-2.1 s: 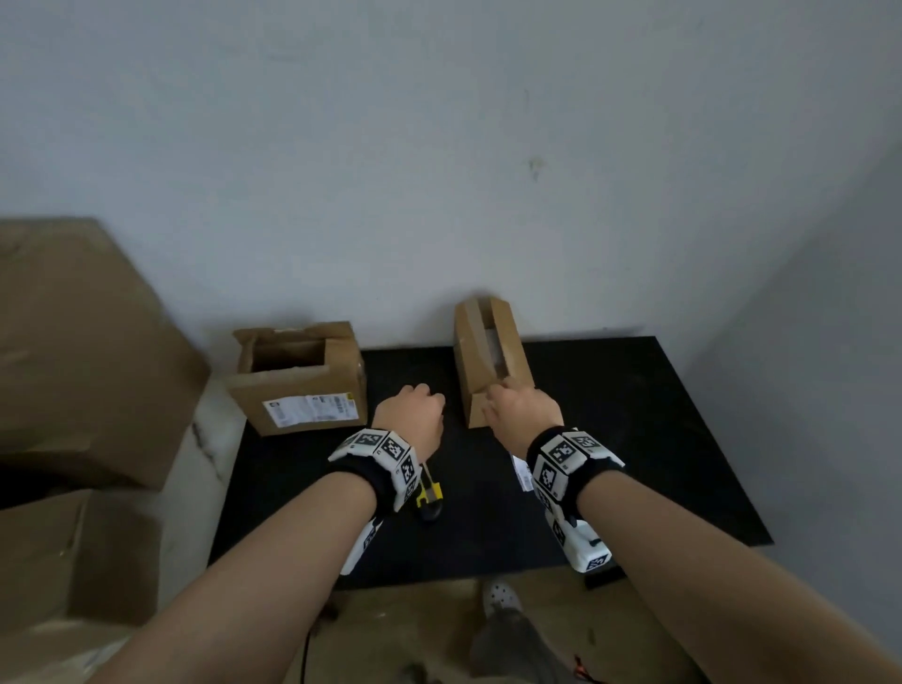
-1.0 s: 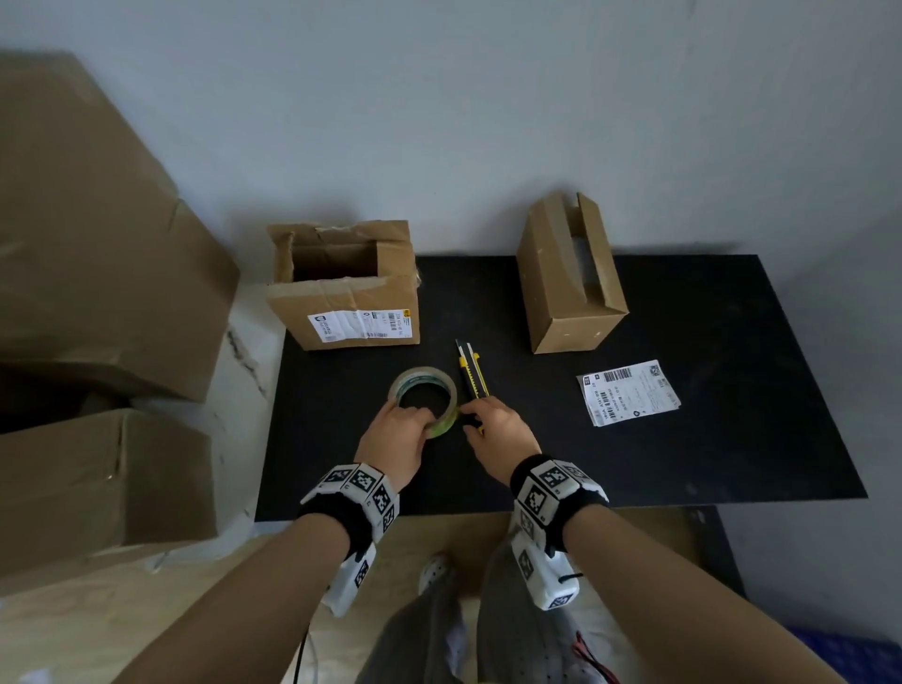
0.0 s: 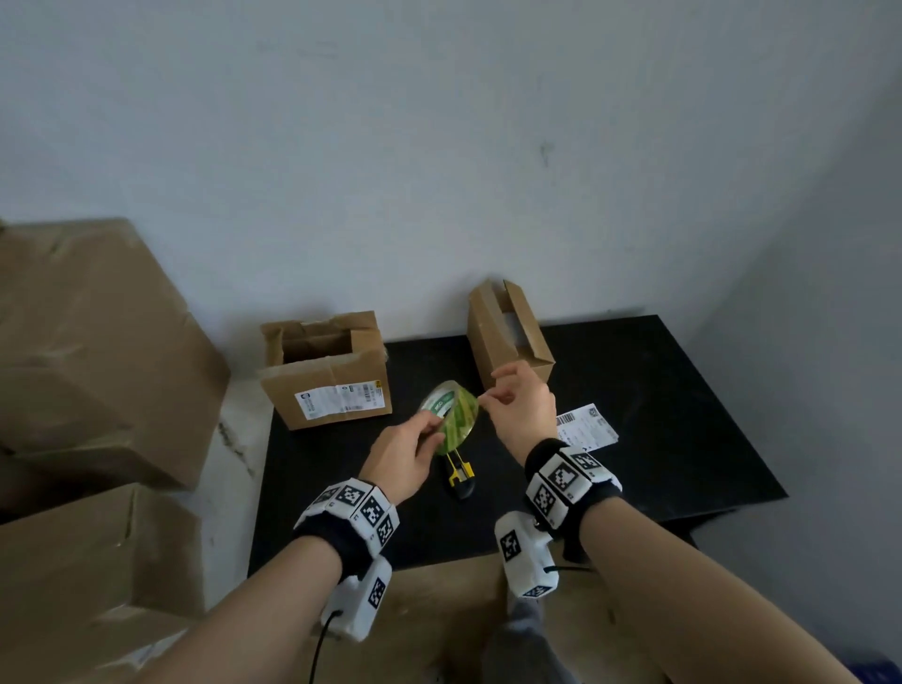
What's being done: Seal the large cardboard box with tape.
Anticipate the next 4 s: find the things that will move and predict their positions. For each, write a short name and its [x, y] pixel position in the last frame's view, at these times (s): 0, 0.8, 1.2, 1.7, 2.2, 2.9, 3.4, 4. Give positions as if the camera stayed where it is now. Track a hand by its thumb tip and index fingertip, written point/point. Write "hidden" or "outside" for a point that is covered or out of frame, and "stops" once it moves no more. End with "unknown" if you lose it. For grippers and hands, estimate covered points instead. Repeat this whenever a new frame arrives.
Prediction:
green-yellow packing tape roll: [450, 415] [446, 386] [446, 385] [456, 386] [469, 389] [474, 379] [483, 375] [475, 370]
left hand: [442, 433]/[446, 419] [437, 410]/[442, 401] [435, 409]/[441, 398] [450, 414]/[456, 403] [466, 422]/[469, 414] [474, 420]/[474, 407] [479, 422]/[481, 410] [482, 413]/[477, 406]
right hand: [483, 394]/[493, 375] [478, 381]/[474, 375] [479, 375]/[480, 370] [482, 385]/[486, 364] [485, 383]/[489, 368] [489, 379]/[474, 368] [495, 401]/[480, 368] [498, 390]/[477, 360]

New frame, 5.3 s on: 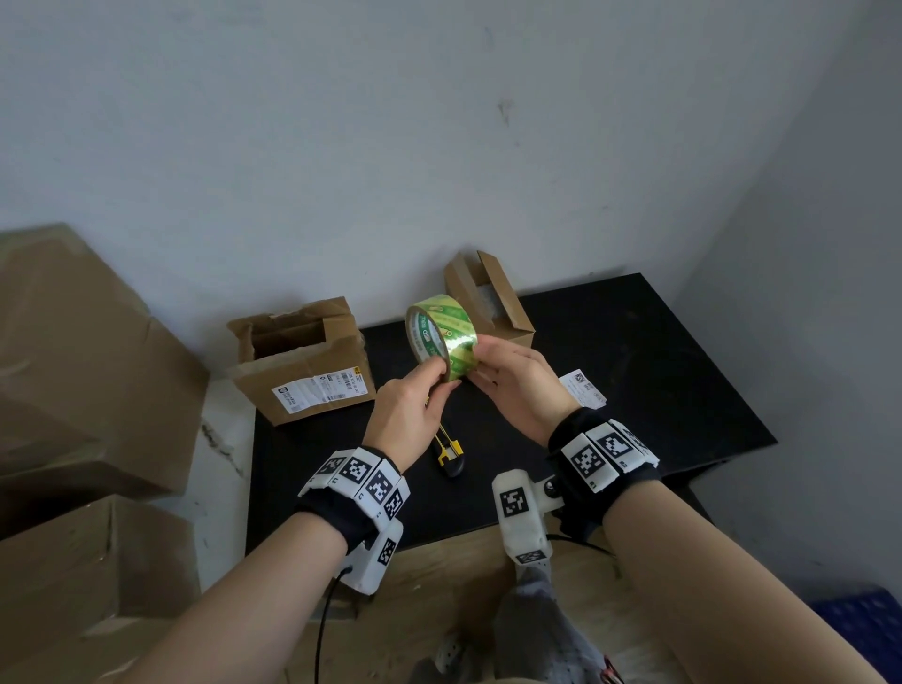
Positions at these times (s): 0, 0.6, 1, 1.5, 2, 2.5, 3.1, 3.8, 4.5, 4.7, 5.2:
right hand: [473, 351]/[450, 342] [459, 356]/[447, 344] [461, 357]/[444, 342] [461, 365]/[444, 346] [458, 358]/[443, 345] [457, 367]/[436, 341] [454, 352]/[437, 340] [460, 355]/[451, 348] [473, 341]/[464, 329] [480, 335]/[466, 326] [471, 345]/[450, 316]

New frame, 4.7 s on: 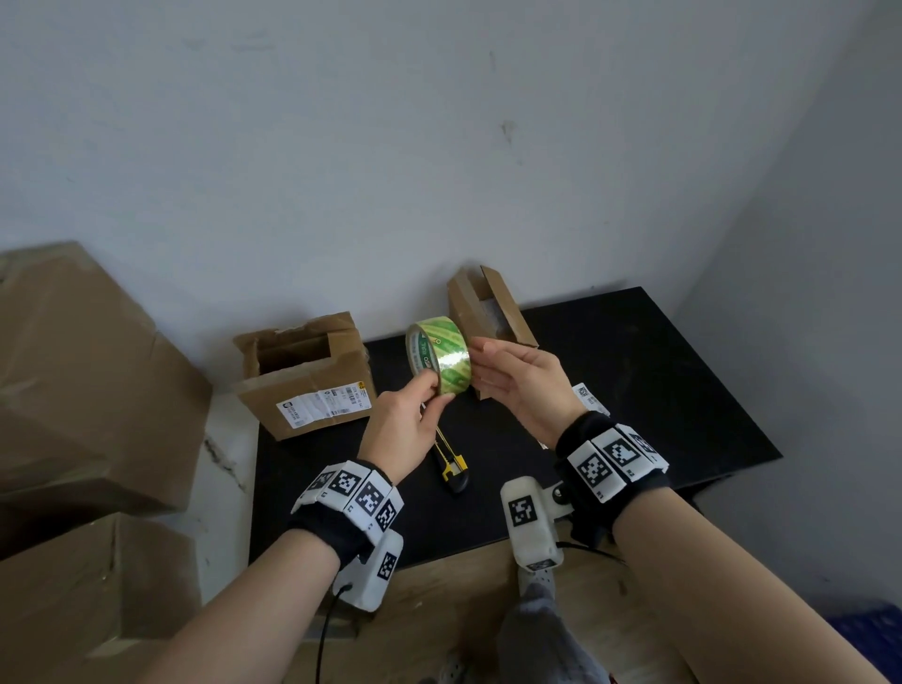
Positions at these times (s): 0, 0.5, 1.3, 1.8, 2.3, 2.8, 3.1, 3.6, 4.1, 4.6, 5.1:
green-yellow packing tape roll: [438, 355] [444, 342] [439, 341] [433, 337] [432, 331] [437, 331] [434, 333] [435, 342] [442, 366] [449, 376] [456, 389]
left hand: [451, 397]/[446, 392] [461, 387]/[453, 381] [459, 388]/[447, 386] [451, 388]/[447, 379] [441, 387]/[445, 366] [452, 388]/[449, 375] [448, 389]/[446, 374] [452, 382]/[443, 379] [471, 402]/[460, 398] [471, 416]/[463, 411] [477, 418]/[469, 414]
right hand: [486, 351]/[471, 342] [478, 361]/[456, 332] [477, 344]/[457, 335] [478, 338]/[462, 337] [470, 350]/[448, 334] [470, 349]/[445, 329] [475, 349]/[442, 328] [465, 350]/[460, 319] [479, 365]/[484, 366] [484, 368]/[483, 366] [489, 371]/[486, 375]

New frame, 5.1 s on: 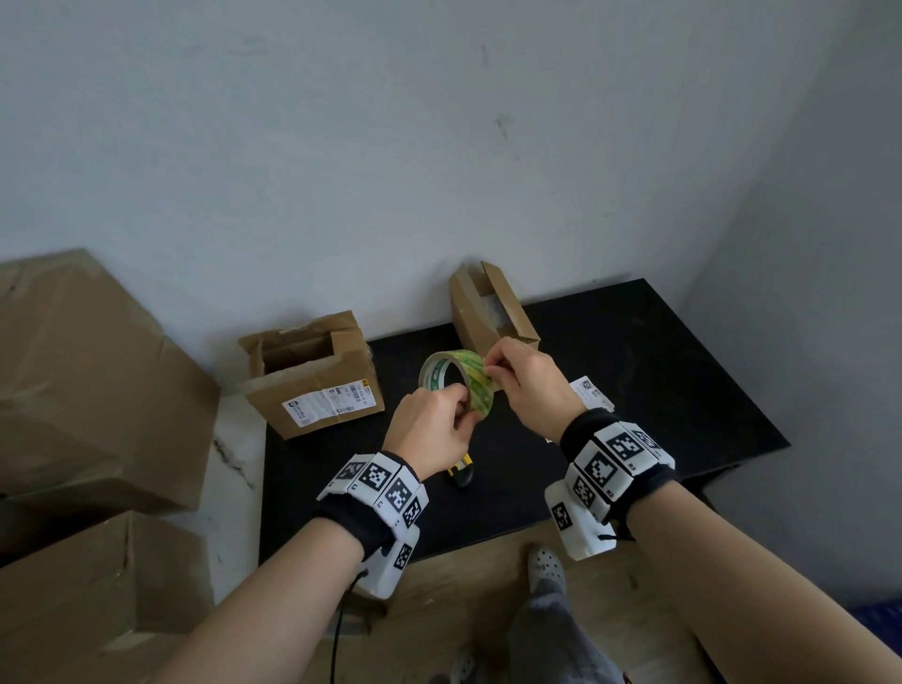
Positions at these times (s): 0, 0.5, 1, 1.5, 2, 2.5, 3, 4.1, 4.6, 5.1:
green-yellow packing tape roll: [457, 384] [463, 382] [483, 390] [477, 390] [480, 364] [482, 352] [463, 331] [453, 310] [470, 302] [454, 323]
narrow plain cardboard box: [493, 315] [493, 315] [493, 315] [493, 315] [493, 315] [496, 313] [486, 326] [500, 335] [501, 343] [501, 343]
left hand: [479, 411]/[471, 408] [480, 410]/[472, 407] [488, 391]/[485, 395] [489, 371]/[484, 388] [486, 342]/[485, 359] [485, 320]/[487, 327] [464, 301]/[469, 305] [464, 277]/[468, 301] [496, 257]/[505, 278] [474, 287]/[490, 299]
right hand: [489, 364]/[486, 368] [489, 364]/[487, 365] [503, 349]/[499, 352] [529, 326]/[524, 325] [534, 269]/[532, 269] [506, 287]/[479, 265] [514, 303]/[463, 290] [488, 340]/[511, 298] [504, 266]/[489, 279] [538, 272]/[531, 257]

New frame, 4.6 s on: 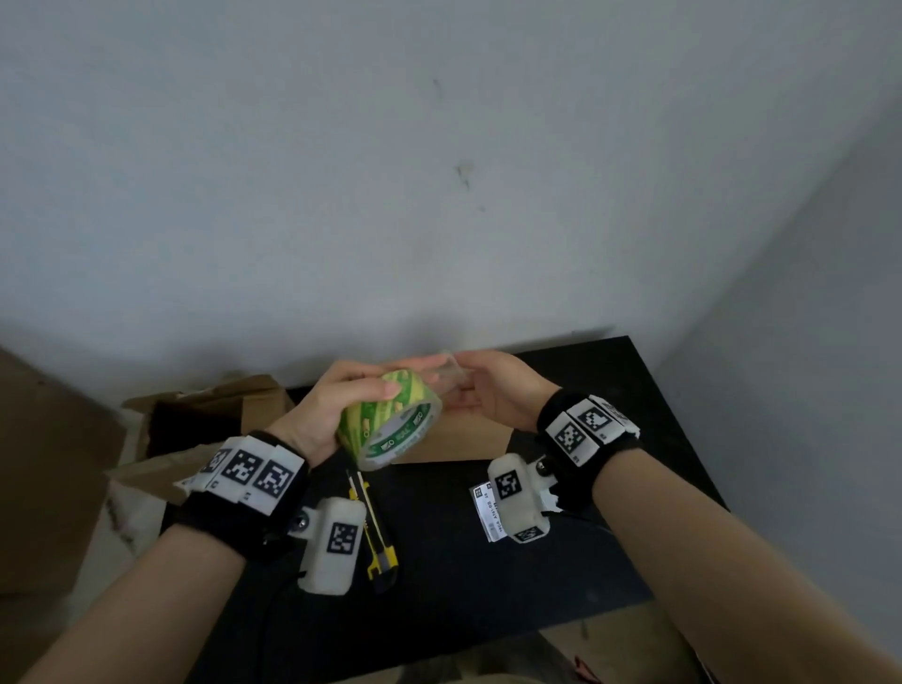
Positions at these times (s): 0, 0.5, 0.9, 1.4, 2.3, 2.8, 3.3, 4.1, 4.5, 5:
green-yellow packing tape roll: [389, 419] [372, 435] [348, 443] [358, 393] [389, 377] [410, 382] [423, 379] [423, 377] [428, 380] [379, 387]
narrow plain cardboard box: [458, 423] [458, 423] [458, 423] [458, 423] [458, 423] [458, 423] [458, 423] [442, 416] stops
left hand: [410, 396]/[434, 397] [388, 414]/[419, 410] [368, 426]/[402, 417] [363, 412]/[358, 390] [370, 386]/[361, 365] [389, 392]/[381, 365] [397, 381]/[395, 355] [398, 381]/[403, 359] [409, 390]/[408, 365] [397, 366]/[396, 372]
right hand: [448, 356]/[427, 371] [489, 367]/[485, 342] [485, 399]/[486, 386] [478, 376]/[482, 381] [494, 376]/[495, 379] [521, 381]/[516, 379] [519, 397]/[515, 398] [475, 441]/[474, 358] [465, 447]/[477, 359] [477, 447]/[479, 360]

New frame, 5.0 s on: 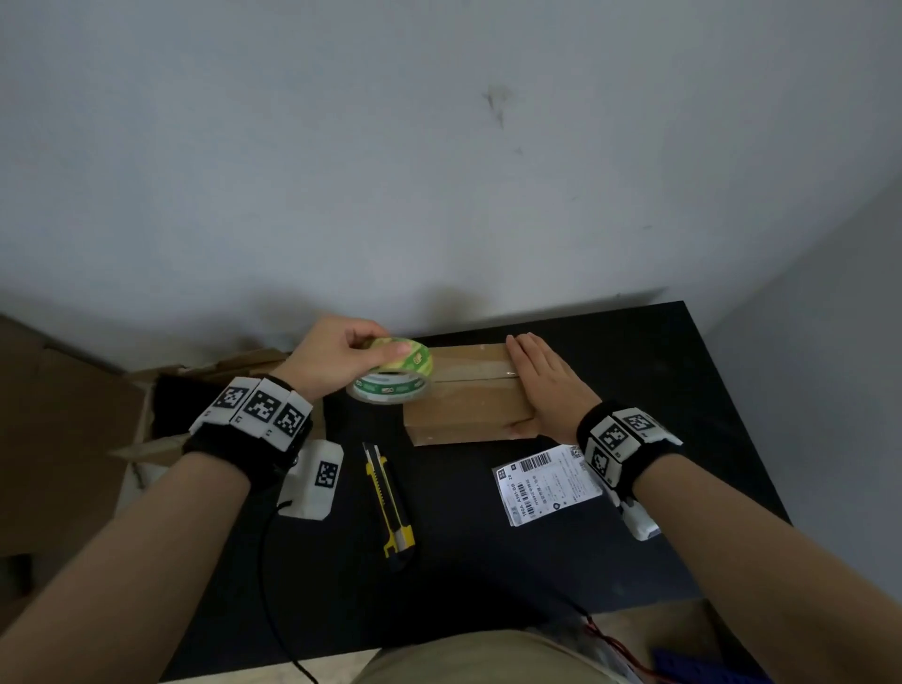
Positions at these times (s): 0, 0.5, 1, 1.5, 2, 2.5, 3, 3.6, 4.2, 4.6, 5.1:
green-yellow packing tape roll: [390, 371] [380, 396] [395, 410] [390, 423] [371, 441] [366, 448] [370, 445] [371, 454] [384, 455] [385, 458] [372, 474]
narrow plain cardboard box: [471, 394] [483, 394] [484, 395] [490, 400] [477, 392] [417, 437] stops
yellow and black utility knife: [388, 505] [388, 505] [388, 505] [388, 505] [388, 505] [388, 505] [380, 499] [439, 515] [414, 457] [416, 466] [438, 515]
left hand: [411, 348]/[410, 354] [404, 375]/[390, 382] [420, 386]/[405, 398] [389, 414]/[396, 404] [396, 427]/[395, 418] [389, 424]/[398, 414] [388, 424]/[398, 409] [389, 425]/[399, 412] [396, 417]/[395, 418] [395, 423]/[395, 426] [383, 441]/[383, 439]
right hand: [501, 430]/[508, 334] [522, 431]/[521, 335] [499, 436]/[498, 331] [435, 453]/[419, 365] [443, 447]/[415, 363] [399, 484]/[398, 446] [371, 524]/[402, 484] [441, 555]/[456, 516] [434, 499]/[437, 468] [443, 524]/[448, 473] [438, 541]/[449, 510]

